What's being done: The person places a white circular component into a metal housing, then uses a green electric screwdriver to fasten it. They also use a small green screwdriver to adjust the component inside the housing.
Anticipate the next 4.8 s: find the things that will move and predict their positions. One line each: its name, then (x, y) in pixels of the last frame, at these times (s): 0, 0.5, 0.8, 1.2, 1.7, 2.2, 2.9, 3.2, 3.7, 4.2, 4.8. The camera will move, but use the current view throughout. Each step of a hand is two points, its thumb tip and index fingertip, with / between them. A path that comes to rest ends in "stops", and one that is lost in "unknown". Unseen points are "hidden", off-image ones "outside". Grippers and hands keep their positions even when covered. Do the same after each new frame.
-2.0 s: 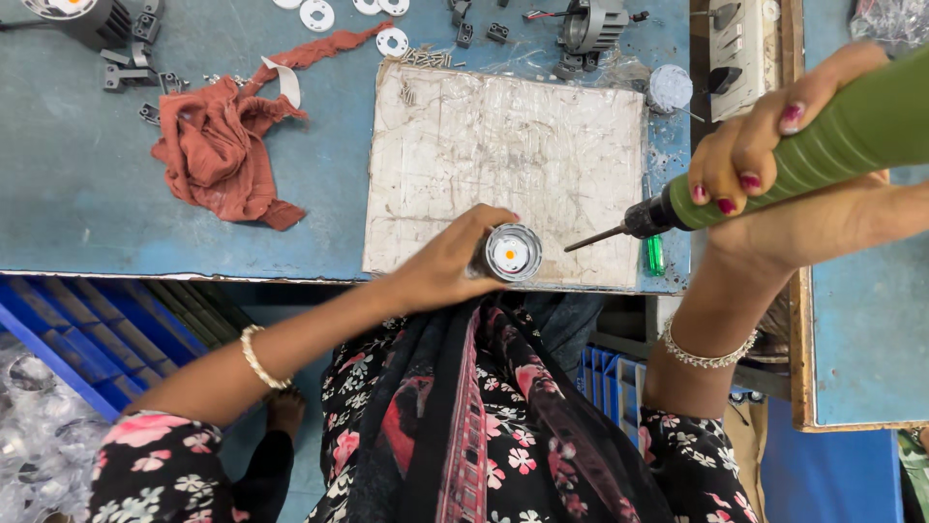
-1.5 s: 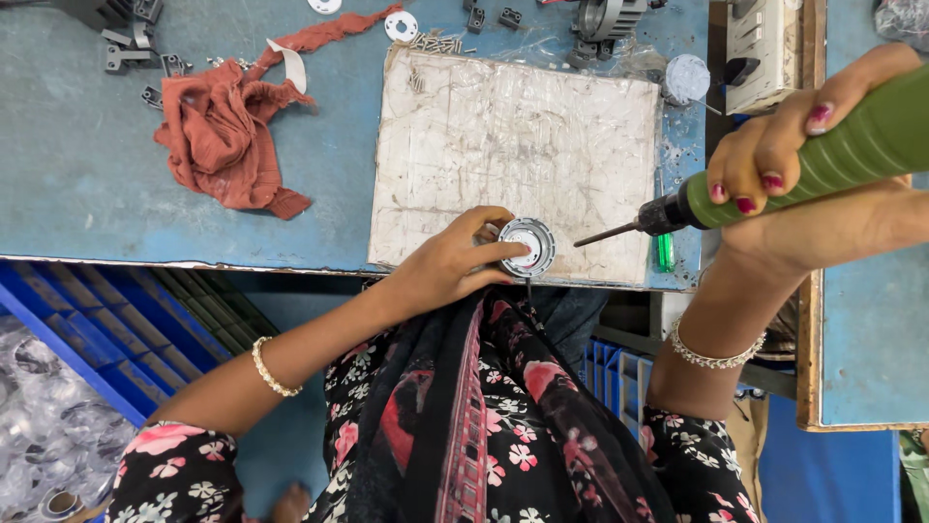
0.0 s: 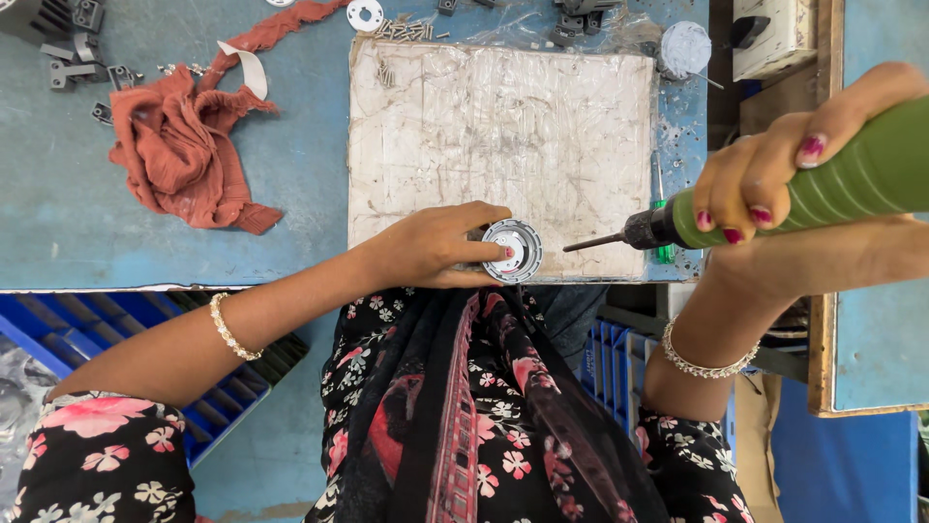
green electric screwdriver: (806, 189) (851, 131) (835, 62) (832, 45) (815, 66) (818, 53) (891, 69) (878, 72) (828, 82) (795, 158) (778, 248)
left hand: (493, 288)/(505, 253) (511, 289)/(512, 250) (515, 294)/(514, 250) (532, 125)/(519, 90) (517, 93)/(514, 89) (534, 95)/(520, 97) (516, 133)/(524, 141) (514, 135)/(523, 143) (519, 153)/(522, 154) (517, 229)/(521, 194) (498, 300)/(514, 259)
right hand: outside/(828, 153) outside/(910, 96) outside/(872, 23) outside/(833, 16) outside/(830, 36) outside/(800, 42) outside/(873, 41) outside/(886, 34) outside/(870, 31) outside/(889, 114) outside/(852, 222)

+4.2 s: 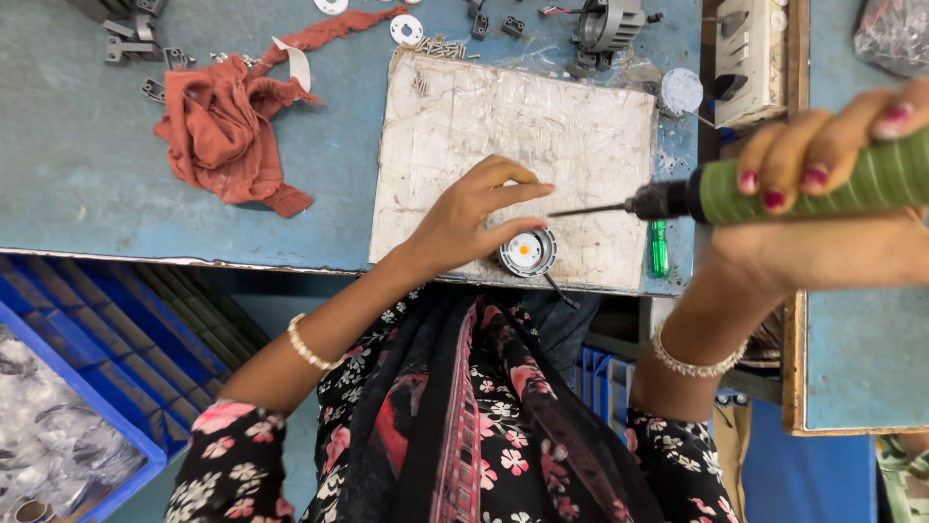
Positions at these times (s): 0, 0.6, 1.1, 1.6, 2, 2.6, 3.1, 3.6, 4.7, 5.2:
green electric screwdriver: (791, 185) (762, 255) (735, 240) (713, 227) (690, 205) (736, 195) (689, 172) (667, 173) (706, 178) (732, 166)
left hand: (538, 229)/(545, 197) (509, 297)/(529, 259) (518, 290)/(524, 256) (519, 292)/(525, 256) (518, 290)/(524, 256) (520, 291)/(526, 241) (521, 288)/(515, 206) (523, 292)/(532, 218) (521, 288)/(531, 218) (540, 291)/(509, 199)
right hand: outside/(871, 152) outside/(838, 239) outside/(769, 230) outside/(746, 213) (905, 328)/(695, 216) outside/(755, 181) (910, 275)/(694, 176) (818, 218)/(698, 152) (626, 152)/(675, 142) (701, 121)/(723, 128)

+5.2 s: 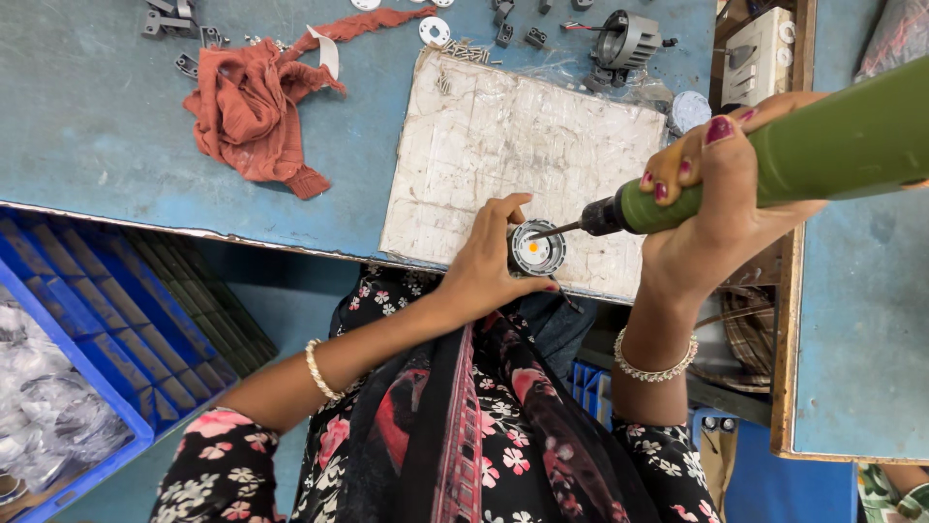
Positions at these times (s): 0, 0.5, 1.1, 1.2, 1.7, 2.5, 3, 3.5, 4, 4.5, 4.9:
green electric screwdriver: (762, 164) (780, 186) (797, 184) (804, 181) (821, 176) (900, 110) stops
left hand: (552, 291)/(528, 199) (538, 301)/(538, 239) (532, 295)/(537, 254) (534, 295)/(539, 256) (539, 294)/(537, 258) (532, 299)/(537, 267) (531, 299)/(540, 262) (522, 296)/(533, 259) (523, 293)/(531, 256) (517, 299)/(537, 262) (522, 288)/(530, 258)
right hand: (727, 130)/(746, 138) outside/(789, 170) outside/(784, 175) outside/(788, 177) outside/(801, 175) (550, 303)/(551, 251) (562, 294)/(555, 259) (539, 294)/(545, 261) (538, 296)/(538, 261) (542, 298)/(543, 269) (543, 298)/(549, 269)

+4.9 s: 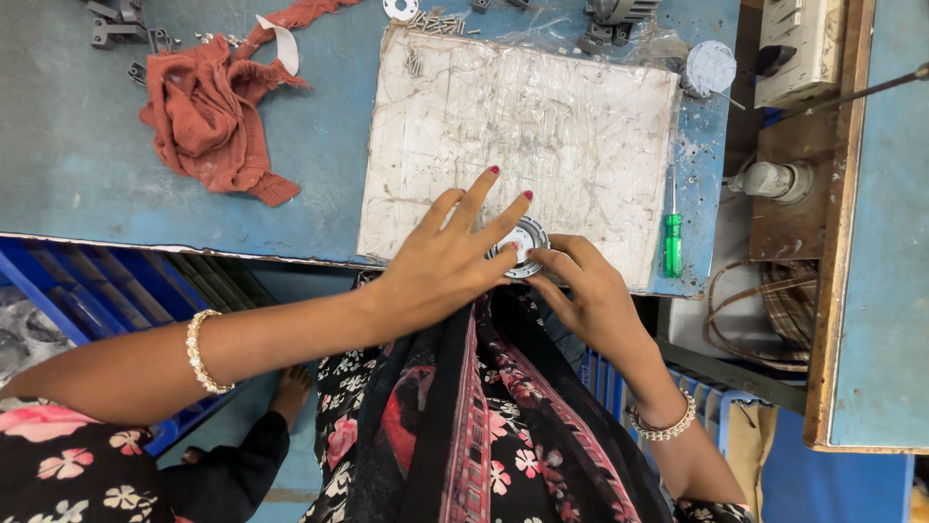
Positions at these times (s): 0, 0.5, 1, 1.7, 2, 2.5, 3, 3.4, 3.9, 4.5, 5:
round metal lamp housing with white disc: (520, 247) (515, 248) (511, 253) (510, 250) (511, 251) (509, 251) (508, 249) (509, 250) (506, 252) stops
right hand: (531, 284)/(535, 253) (529, 284)/(531, 255) (525, 286)/(518, 253) (526, 285)/(530, 245) (524, 287)/(526, 250) (523, 286)/(522, 252) (521, 284)/(524, 254) (520, 286)/(523, 257) (513, 287)/(536, 208) (490, 277)/(527, 231) (490, 280)/(528, 252)

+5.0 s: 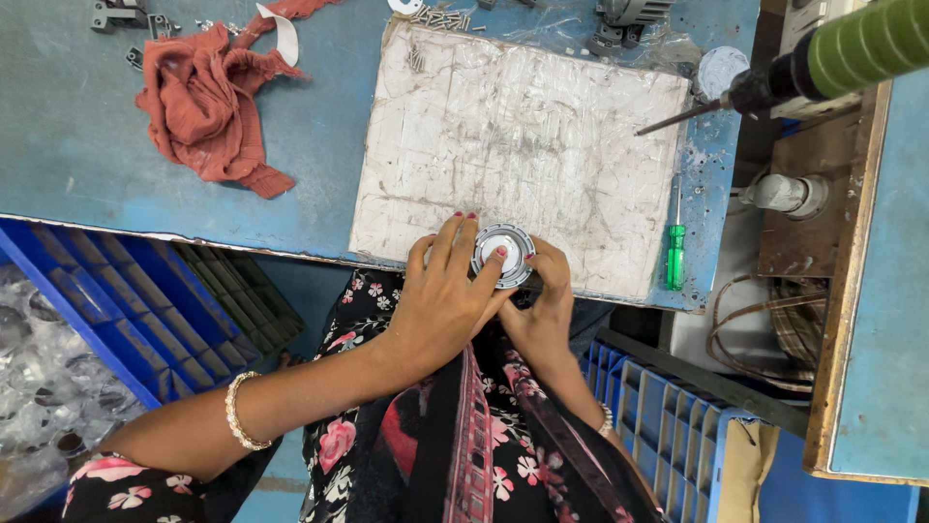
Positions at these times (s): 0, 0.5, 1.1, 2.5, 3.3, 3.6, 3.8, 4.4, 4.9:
small green screwdriver: (675, 250) (677, 251) (613, 318) (573, 301) (586, 273) (549, 228) (533, 230) (534, 225) (528, 197)
right hand: (490, 279)/(530, 254) (667, 249)/(700, 237) (606, 321)/(603, 286) (562, 296)/(556, 283) (571, 258)/(560, 259) (530, 216)/(531, 218) (511, 223)/(517, 219) (502, 220)/(511, 209) (493, 189)/(518, 202)

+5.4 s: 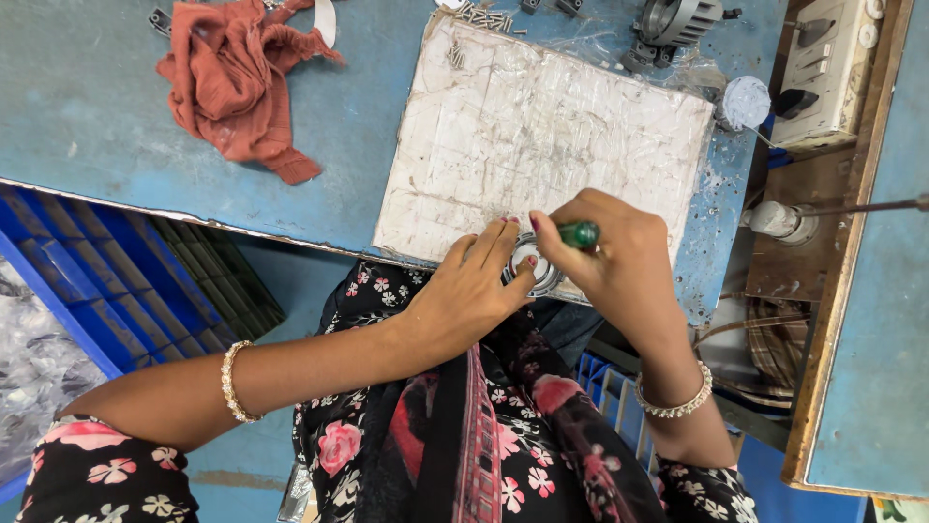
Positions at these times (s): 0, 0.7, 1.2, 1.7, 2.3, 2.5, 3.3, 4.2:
small green screwdriver: (573, 234) (596, 240) (600, 237) (658, 284) (630, 248) (623, 241) (626, 233) (626, 233)
right hand: (537, 222)/(556, 230) (566, 216)/(580, 235) (571, 212)/(581, 234) (663, 249)/(633, 263) (614, 241)/(627, 216) (606, 240)/(621, 213) (516, 301)/(543, 235) (549, 300)/(566, 232)

